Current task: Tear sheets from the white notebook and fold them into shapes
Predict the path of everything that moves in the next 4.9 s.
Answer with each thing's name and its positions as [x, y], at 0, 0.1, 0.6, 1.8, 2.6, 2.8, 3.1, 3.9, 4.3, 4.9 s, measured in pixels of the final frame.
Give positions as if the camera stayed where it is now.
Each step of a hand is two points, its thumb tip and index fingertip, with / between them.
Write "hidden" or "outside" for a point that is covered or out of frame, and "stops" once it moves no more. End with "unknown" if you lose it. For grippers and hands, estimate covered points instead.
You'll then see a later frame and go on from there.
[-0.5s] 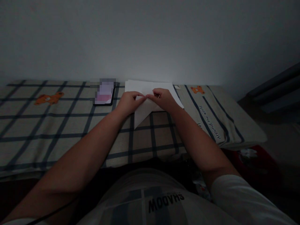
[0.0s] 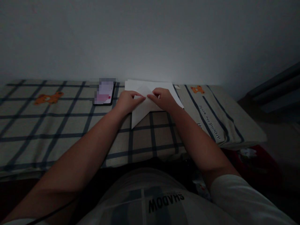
folded white paper sheet: [141, 110] [141, 110] [141, 110] [141, 114] [139, 114] [137, 116] [137, 116] [137, 115] [134, 117] [133, 116]
narrow white paper strip: hidden hidden [152, 88] [143, 90] [145, 88] [142, 88] [146, 87] [149, 84] [139, 86] [147, 81]
right hand: [148, 96]/[156, 99] [148, 95]/[157, 99] [152, 91]/[161, 96] [145, 98]/[152, 101] [147, 96]/[157, 100] [146, 97]/[154, 101] [147, 98]/[156, 101] [151, 95]/[158, 98] [149, 97]/[155, 100] [152, 93]/[160, 97]

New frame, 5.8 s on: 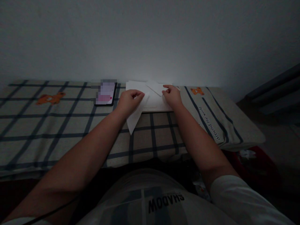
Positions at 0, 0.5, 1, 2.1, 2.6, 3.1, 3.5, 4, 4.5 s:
folded white paper sheet: [135, 114] [136, 113] [139, 109] [144, 98] [147, 89] [149, 87] [145, 88] [143, 82] [145, 87]
left hand: [143, 95]/[143, 96] [140, 95]/[142, 93] [140, 92]/[141, 90] [144, 91]/[138, 96] [143, 89]/[139, 93] [140, 90]/[138, 91] [135, 89]/[135, 87] [132, 89]/[132, 87] [138, 84]/[134, 90]
right hand: [163, 92]/[162, 86] [166, 92]/[166, 87] [151, 94]/[152, 99] [143, 107]/[145, 86] [156, 87]/[160, 93] [158, 85]/[163, 91] [157, 87]/[161, 86] [152, 92]/[154, 92] [152, 88]/[155, 92]

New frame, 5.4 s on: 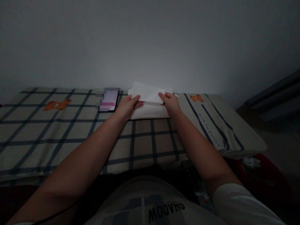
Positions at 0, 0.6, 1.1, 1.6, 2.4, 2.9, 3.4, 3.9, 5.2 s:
folded white paper sheet: [148, 93] [149, 96] [149, 96] [148, 110] [149, 112] [149, 112] [148, 105] [149, 104] [149, 102]
left hand: [142, 95]/[140, 97] [142, 97]/[141, 97] [142, 98]/[141, 97] [148, 103]/[146, 108] [149, 105]/[147, 108] [148, 105]/[147, 108] [144, 100]/[144, 103] [143, 99]/[143, 101] [145, 101]/[144, 102]

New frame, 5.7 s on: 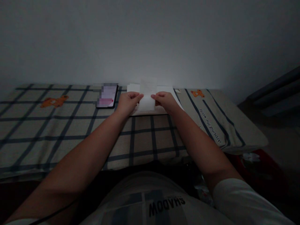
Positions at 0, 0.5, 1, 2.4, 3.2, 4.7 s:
folded white paper sheet: [148, 96] [147, 95] [145, 93] [142, 91] [143, 91] [147, 93]
left hand: [143, 95]/[141, 98] [142, 94]/[140, 96] [140, 92]/[138, 95] [137, 90]/[136, 95] [137, 91]/[137, 95] [141, 94]/[139, 97]

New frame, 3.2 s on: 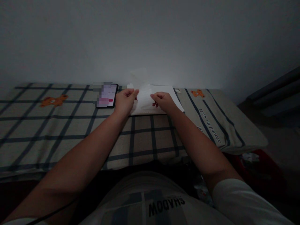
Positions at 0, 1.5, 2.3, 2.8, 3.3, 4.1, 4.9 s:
folded white paper sheet: [143, 91] [146, 93] [145, 93] [149, 100] [150, 92] [149, 99] [150, 101]
left hand: [137, 90]/[137, 95] [141, 93]/[139, 97] [139, 92]/[139, 94] [143, 96]/[142, 98] [139, 95]/[139, 96] [145, 104]/[141, 104] [143, 105]/[143, 106]
right hand: [150, 96]/[152, 101] [150, 95]/[153, 99] [151, 96]/[152, 94] [157, 87]/[157, 89] [158, 93]/[160, 81] [155, 104]/[155, 106] [159, 98]/[159, 96]

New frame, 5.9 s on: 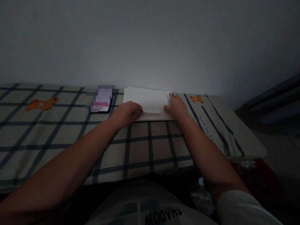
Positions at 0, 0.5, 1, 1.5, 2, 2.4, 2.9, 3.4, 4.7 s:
folded white paper sheet: [148, 106] [148, 107] [147, 107] [148, 107] [147, 105] [148, 103] [150, 102] [149, 100] [148, 97]
narrow white paper strip: [169, 98] [177, 95] [174, 95] [177, 97] [178, 97] [180, 100] stops
left hand: [142, 112]/[143, 113] [142, 112]/[142, 113] [142, 112]/[142, 113] [142, 113]/[142, 113] [140, 109]/[141, 109] [140, 106]/[142, 106] [137, 104]/[133, 96] [133, 100]/[130, 95] [132, 100]/[133, 93]
right hand: [166, 106]/[169, 95] [177, 103]/[178, 98] [175, 103]/[174, 99] [178, 103]/[179, 102] [174, 101]/[175, 98] [154, 107]/[152, 107] [161, 99]/[165, 105] [161, 96]/[165, 97] [162, 98]/[161, 95]

